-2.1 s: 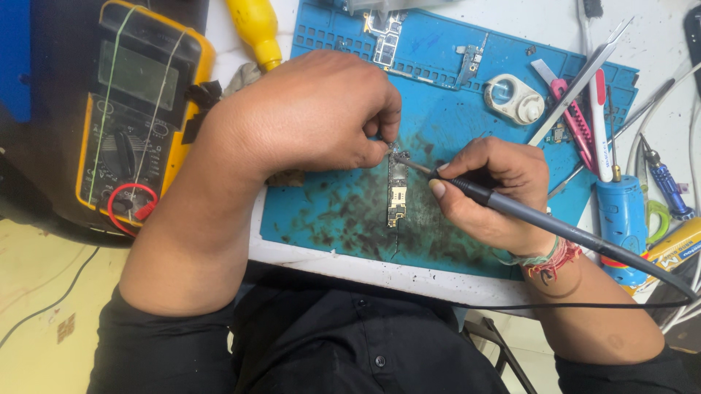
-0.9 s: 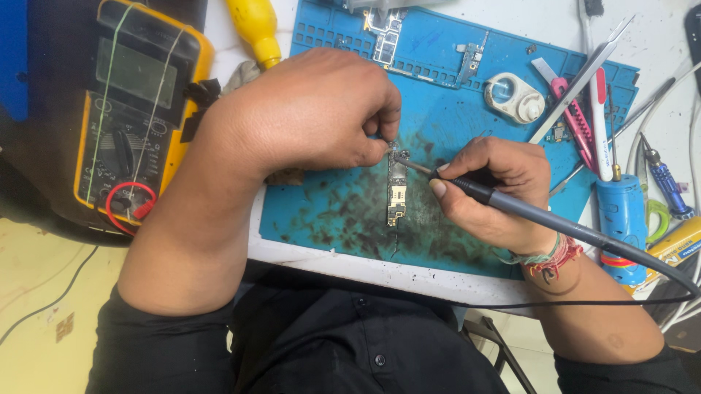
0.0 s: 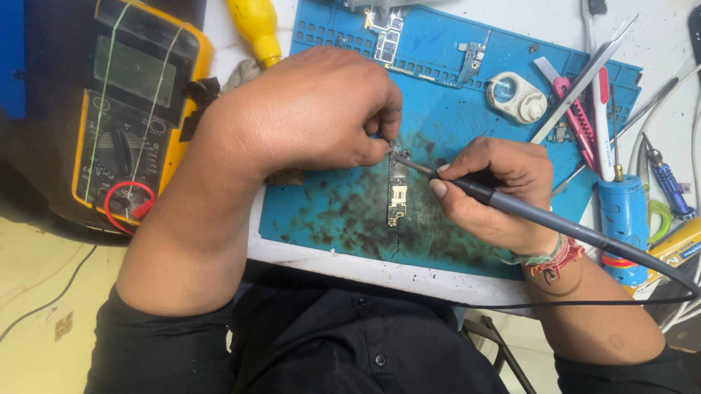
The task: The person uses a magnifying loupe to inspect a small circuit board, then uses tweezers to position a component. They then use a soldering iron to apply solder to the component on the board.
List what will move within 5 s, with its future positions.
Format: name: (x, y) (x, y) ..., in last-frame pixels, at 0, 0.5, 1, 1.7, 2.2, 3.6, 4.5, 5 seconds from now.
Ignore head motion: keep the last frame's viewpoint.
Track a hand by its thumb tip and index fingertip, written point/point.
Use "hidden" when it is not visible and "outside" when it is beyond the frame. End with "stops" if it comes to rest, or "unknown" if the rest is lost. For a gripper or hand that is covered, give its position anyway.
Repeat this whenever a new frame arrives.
grey soldering iron: (501, 200) (501, 200) (500, 200) (458, 201) (445, 205) (499, 206) (493, 204) (493, 203)
small narrow circuit board: (399, 186) (399, 186) (399, 186) (398, 182) (417, 171) (413, 155) stops
right hand: (440, 183)/(453, 177) (440, 182)/(453, 176) (440, 181)/(453, 176) (391, 214)/(452, 135) (416, 189)/(427, 157) (439, 185)/(454, 179) (434, 186)/(447, 178) (435, 186)/(447, 177)

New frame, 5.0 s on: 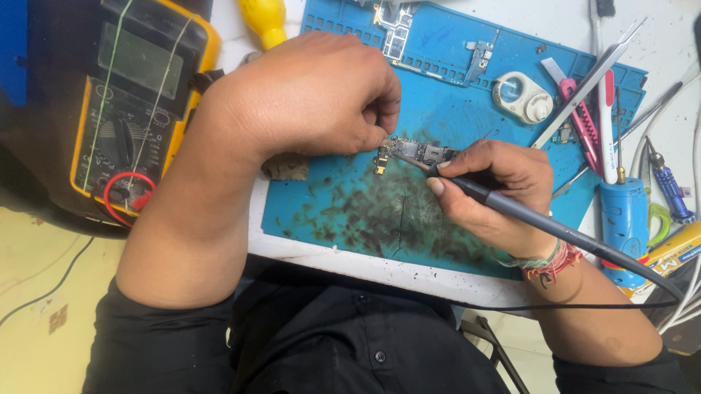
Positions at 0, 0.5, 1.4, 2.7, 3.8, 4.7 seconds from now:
grey soldering iron: (496, 201) (499, 201) (500, 201) (497, 202) (475, 167) (482, 177)
small narrow circuit board: (418, 152) (418, 152) (418, 152) (418, 152) (409, 141) (404, 131)
right hand: (438, 184)/(450, 174) (440, 182)/(451, 175) (439, 180)/(451, 174) (439, 182)/(451, 176) (441, 135)/(467, 102) (446, 147)/(449, 110)

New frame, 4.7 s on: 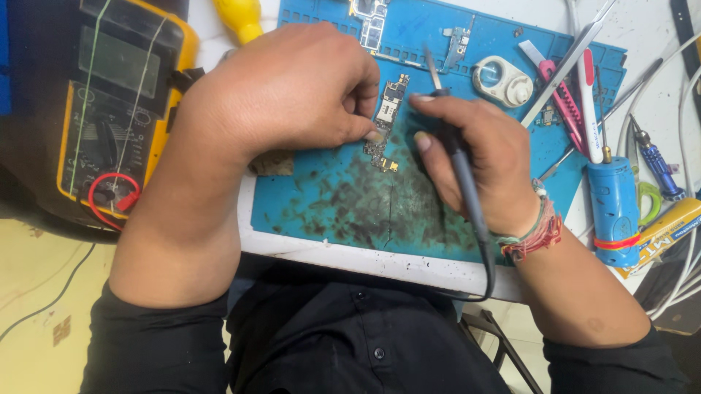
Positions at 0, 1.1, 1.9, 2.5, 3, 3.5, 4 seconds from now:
grey soldering iron: (461, 164) (476, 206) stops
right hand: (426, 137)/(425, 99) (418, 187)/(430, 176) stops

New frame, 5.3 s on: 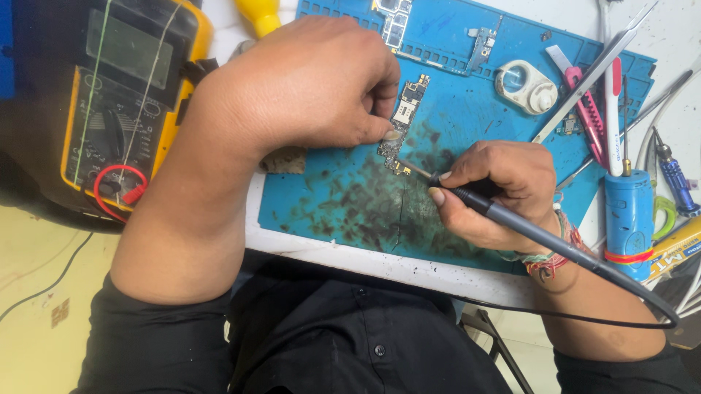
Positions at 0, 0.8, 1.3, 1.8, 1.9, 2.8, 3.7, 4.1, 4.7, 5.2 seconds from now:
grey soldering iron: (498, 213) (497, 214) (497, 214) (497, 214) (497, 210) (498, 210) (507, 194) (453, 189) (480, 182) (533, 181)

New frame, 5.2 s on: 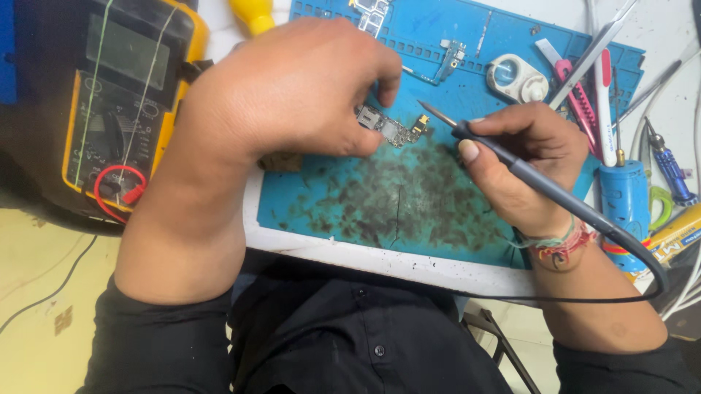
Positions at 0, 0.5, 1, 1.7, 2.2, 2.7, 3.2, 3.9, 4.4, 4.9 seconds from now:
grey soldering iron: (524, 172) (517, 189) (502, 190) (498, 190) stops
left hand: (366, 137)/(374, 102) (359, 144)/(372, 115) stops
right hand: (469, 145)/(481, 135) (458, 168)/(474, 157) (444, 167)/(457, 158) (440, 165)/(456, 157) stops

